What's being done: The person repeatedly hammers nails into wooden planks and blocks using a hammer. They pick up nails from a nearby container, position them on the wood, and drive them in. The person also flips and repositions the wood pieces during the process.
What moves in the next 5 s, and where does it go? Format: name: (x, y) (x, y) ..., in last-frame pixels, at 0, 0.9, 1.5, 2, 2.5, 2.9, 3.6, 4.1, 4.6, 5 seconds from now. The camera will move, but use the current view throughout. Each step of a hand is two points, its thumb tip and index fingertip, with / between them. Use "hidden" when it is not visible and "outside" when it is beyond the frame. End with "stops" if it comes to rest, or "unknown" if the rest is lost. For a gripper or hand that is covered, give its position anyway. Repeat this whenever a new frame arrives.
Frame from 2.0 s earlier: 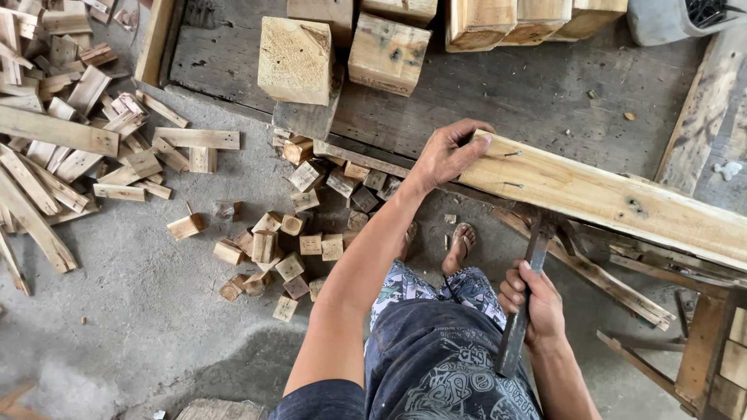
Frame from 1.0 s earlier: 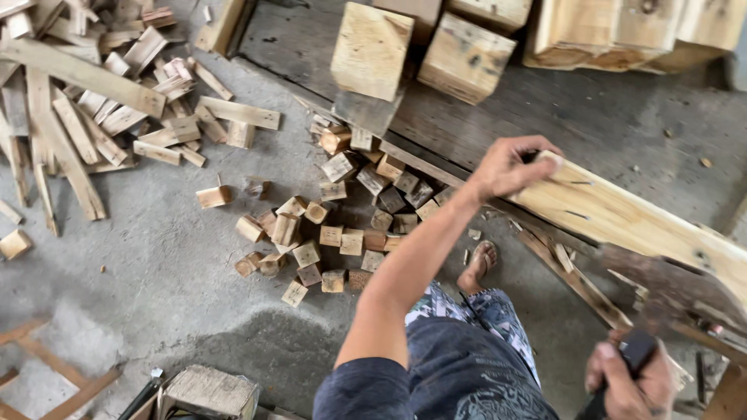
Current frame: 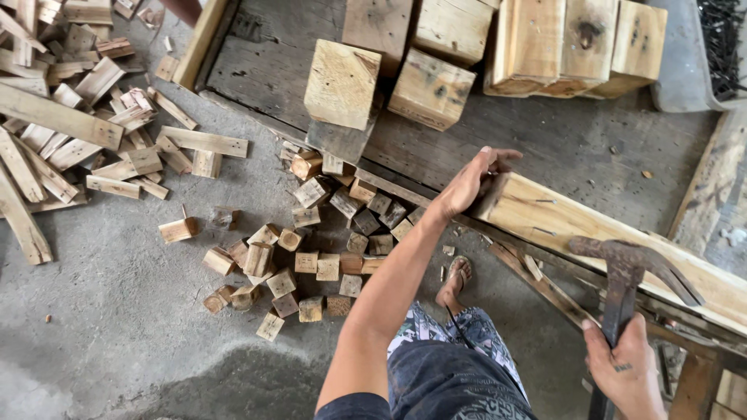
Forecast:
rusty claw hammer: (619, 303) (625, 325) (693, 370) outside outside outside (571, 300) (644, 328) outside outside
long pale wooden plank: (648, 251) (666, 280) (663, 278) (649, 275) (655, 273) (647, 271) (653, 271) (648, 272) (650, 267) (651, 263)
left hand: (487, 148)/(518, 161) (520, 196)/(506, 186) (520, 199)/(504, 188) (522, 201)/(506, 190) (522, 199)/(507, 185) (519, 200)/(504, 185) (511, 176)/(503, 176) stops
right hand: (588, 324)/(612, 333) (590, 343)/(600, 334) (630, 378)/(644, 366) (656, 389)/(663, 384) outside/(689, 405) (662, 396)/(676, 376) (556, 318)/(582, 309) (598, 346)/(616, 336) outside/(738, 396) (635, 348)/(643, 337)

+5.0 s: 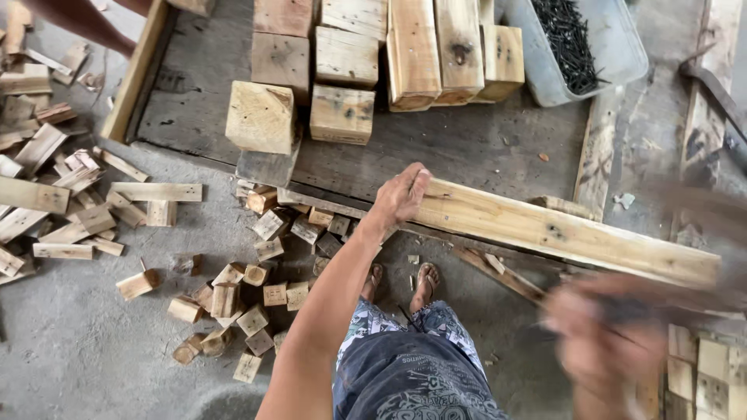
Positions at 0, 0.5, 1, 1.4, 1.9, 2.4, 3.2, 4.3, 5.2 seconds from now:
rusty claw hammer: (654, 309) (649, 319) (652, 376) (648, 355) (544, 269) (490, 232) (542, 317) (565, 390) (580, 320)
long pale wooden plank: (557, 231) (556, 233) (559, 232) (562, 228) (556, 230) (554, 222) (544, 228) (524, 245) (545, 242)
left hand: (426, 173)/(425, 177) (426, 174)/(423, 172) (429, 176)/(423, 176) (431, 173)/(425, 174) (430, 171)/(425, 170) (428, 170)/(424, 171) (354, 170)/(354, 166) (534, 229)/(508, 217) (541, 217)/(514, 216)
right hand: (536, 297)/(543, 287) (619, 326)/(629, 305) (560, 299)/(555, 305) (528, 282)/(532, 278) (483, 258)/(499, 244) (492, 256)/(503, 249) (515, 334)/(523, 335) (545, 396)/(545, 398) (570, 334)/(583, 318)

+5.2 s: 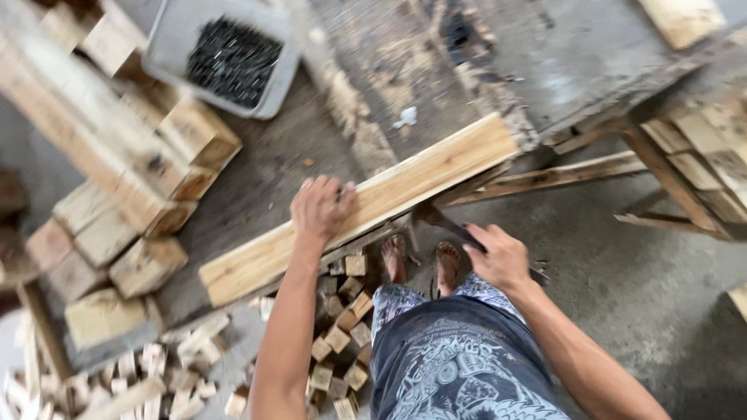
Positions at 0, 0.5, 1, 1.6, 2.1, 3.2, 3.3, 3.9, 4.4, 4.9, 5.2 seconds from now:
rusty claw hammer: (461, 233) (445, 191) (454, 190) (469, 200) (467, 114) (423, 106) stops
long pale wooden plank: (364, 207) (370, 201) (373, 203) (374, 210) (376, 225) (379, 232) (378, 232) (370, 226) (376, 217) (378, 206) (378, 204)
stained wooden block: (304, 190) (304, 190) (304, 190) (304, 190) (304, 190) (304, 190) (280, 201) (335, 208) hidden hidden hidden
left hand: (351, 186)/(337, 200) (371, 217)/(351, 186) (365, 240)/(355, 194) (291, 200)/(283, 184) (319, 242)/(314, 236) (339, 271)/(326, 235) (338, 269)/(326, 236) (347, 272)/(323, 222) (342, 261)/(329, 221) (346, 256)/(326, 214) (341, 251)/(307, 206)
right hand: (469, 248)/(468, 226) (465, 221)/(461, 192) (469, 216)/(466, 186) (482, 222)/(479, 193) (477, 125)/(470, 105) (328, 205)/(347, 161) (318, 231)/(326, 177) (373, 208)/(369, 209) (403, 230)/(357, 198) (401, 223)/(362, 187) (407, 227)/(367, 183)

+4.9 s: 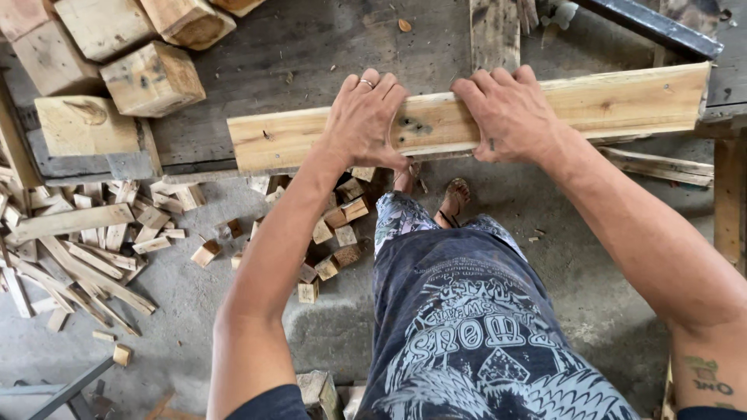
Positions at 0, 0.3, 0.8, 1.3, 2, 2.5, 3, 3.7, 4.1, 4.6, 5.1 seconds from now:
rusty claw hammer: (619, 12) (619, 12) (619, 12) (619, 12) (619, 12) (619, 12) (619, 12) outside (738, 3) (553, 183) (542, 173)
dark metal nail: hidden hidden hidden hidden hidden hidden (409, 105) (429, 123) (436, 124) (442, 128) (453, 126)
left hand: (399, 163)/(396, 103) (401, 156)/(381, 84) (331, 101)/(315, 122) (387, 96)/(364, 101) (428, 94)/(404, 99) (422, 89)/(406, 94) (421, 105)/(425, 84) (447, 121)/(441, 117) (455, 125)/(451, 119) (448, 134)/(456, 124) (456, 137)/(464, 110)
right hand: (482, 151)/(460, 88) (483, 157)/(464, 85) (487, 163)/(465, 92) (482, 162)/(462, 85) (461, 162)/(446, 89) (465, 164)/(450, 88) (468, 155)/(449, 87) (584, 14)/outside (679, 55)/(685, 36) (542, 212)/(563, 182) (537, 209)/(559, 172)

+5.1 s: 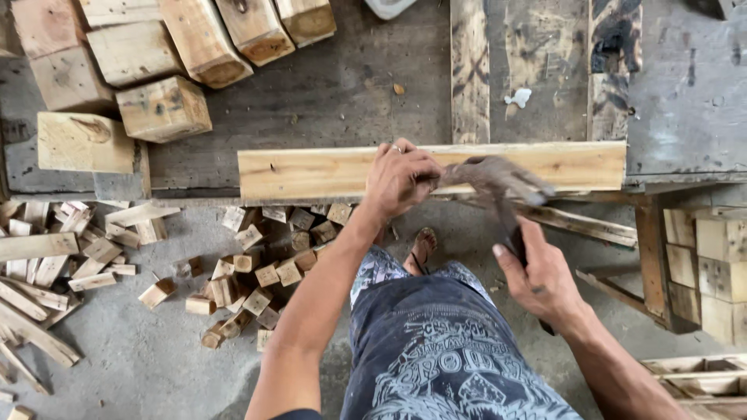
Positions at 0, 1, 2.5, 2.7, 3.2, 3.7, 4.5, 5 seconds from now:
rusty claw hammer: (505, 219) (637, 249) (458, 290) (389, 267) (350, 226) (349, 229) (360, 264) (438, 318)
long pale wooden plank: (434, 170) (414, 174) (438, 168) (449, 171) (451, 173) (448, 173) (458, 177) (448, 175)
left hand: (433, 187)/(440, 166) (388, 205)/(384, 150) (374, 197)/(377, 145) (379, 199)/(384, 145) (380, 201)/(385, 147) (378, 200)/(390, 144) (384, 204)/(403, 152) (417, 177)/(419, 157)
right hand: (502, 250)/(518, 220) (588, 275)/(621, 249) (446, 309)/(459, 279) (395, 290)/(394, 265) (345, 259)/(354, 226) (350, 265)/(359, 232) (362, 288)/(361, 263) (422, 337)/(438, 320)

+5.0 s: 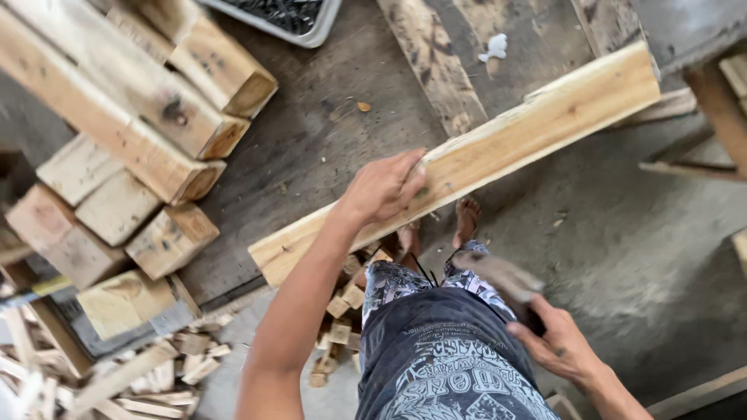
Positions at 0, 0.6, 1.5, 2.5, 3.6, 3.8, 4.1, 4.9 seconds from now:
rusty claw hammer: (516, 301) (530, 211) (535, 202) (580, 199) (596, 231) (621, 214) (564, 195) (563, 149)
long pale wooden plank: (458, 167) (438, 176) (430, 177) stops
thin metal nail: outside outside outside hidden hidden (436, 23) (418, 146) (426, 150)
left hand: (427, 178)/(419, 154) (439, 152)/(429, 156) (427, 136)/(427, 126) (429, 133)/(427, 93) outside (453, 39)/(439, 4) (414, 160)/(413, 154) (436, 195)/(397, 138)
right hand: (508, 324)/(517, 300) (534, 238)/(552, 209) (530, 230)/(543, 206) (553, 233)/(574, 228) (570, 249)/(584, 234) (599, 243)/(606, 241) (556, 221)/(558, 221) (551, 191)/(558, 179)

